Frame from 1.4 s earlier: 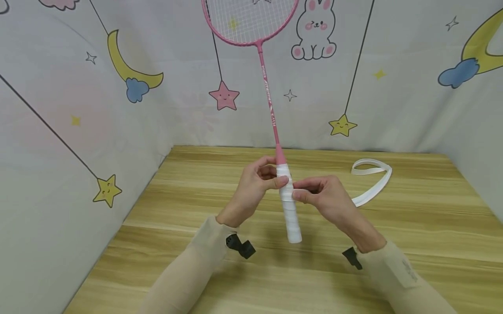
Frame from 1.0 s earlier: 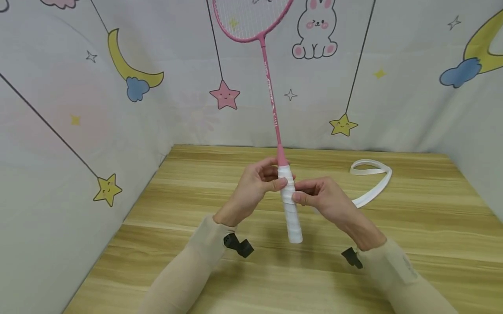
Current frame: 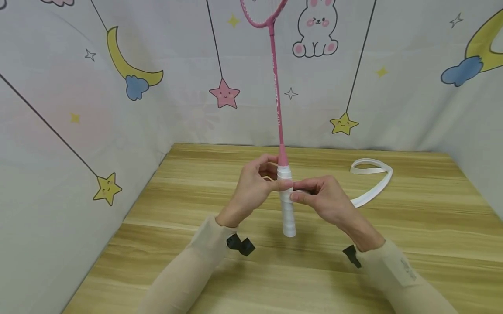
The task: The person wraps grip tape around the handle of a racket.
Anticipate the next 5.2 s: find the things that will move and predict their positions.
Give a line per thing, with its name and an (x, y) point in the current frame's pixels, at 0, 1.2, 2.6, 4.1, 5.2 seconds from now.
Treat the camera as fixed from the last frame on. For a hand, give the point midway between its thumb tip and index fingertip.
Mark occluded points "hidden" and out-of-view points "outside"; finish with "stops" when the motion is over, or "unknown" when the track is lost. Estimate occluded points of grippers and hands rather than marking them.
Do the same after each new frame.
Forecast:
pink badminton racket: (278, 104) (277, 100) (279, 97) (270, 96) (266, 94)
white grip tape: (371, 194) (370, 197) (371, 200) (369, 202) (369, 204)

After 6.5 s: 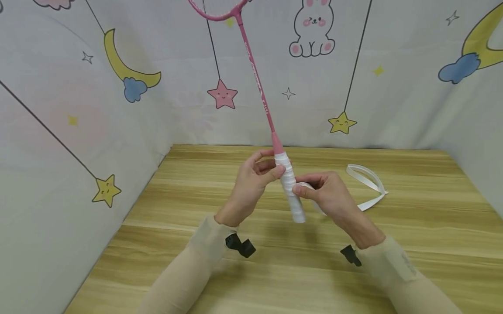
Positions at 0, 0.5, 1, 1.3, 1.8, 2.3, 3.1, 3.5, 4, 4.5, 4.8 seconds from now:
pink badminton racket: (262, 92) (269, 86) (268, 86) (266, 87) (271, 84) (272, 85) (271, 84) (267, 84) (261, 87) (265, 82) (275, 82)

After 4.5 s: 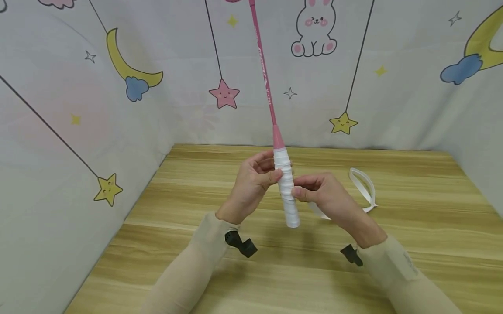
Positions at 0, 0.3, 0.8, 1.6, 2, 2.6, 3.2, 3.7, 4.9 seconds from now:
pink badminton racket: (267, 82) (277, 82) (277, 85) (274, 84) (268, 81) (274, 75) (278, 76) (269, 76) (269, 79)

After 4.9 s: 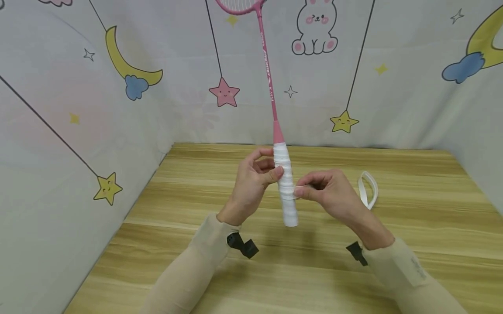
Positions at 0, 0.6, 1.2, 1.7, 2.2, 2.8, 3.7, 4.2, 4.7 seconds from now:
pink badminton racket: (270, 78) (269, 73) (279, 73) (272, 76) (271, 75) (267, 77) (262, 76) stops

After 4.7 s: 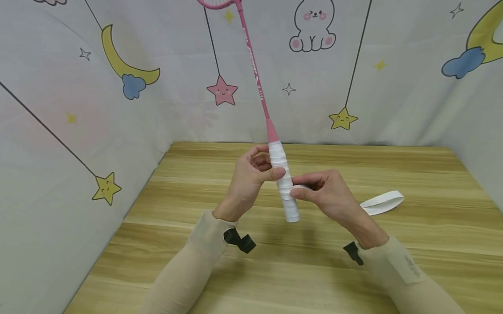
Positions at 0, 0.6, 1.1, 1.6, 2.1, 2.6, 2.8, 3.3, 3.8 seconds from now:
pink badminton racket: (257, 77) (259, 74) (256, 74) (256, 77) (252, 78) (242, 79) (247, 76) (255, 70) (257, 71)
left hand: (277, 160) (276, 157) (277, 158) (280, 160) (276, 160) (272, 152) (271, 150) (277, 153) (278, 155)

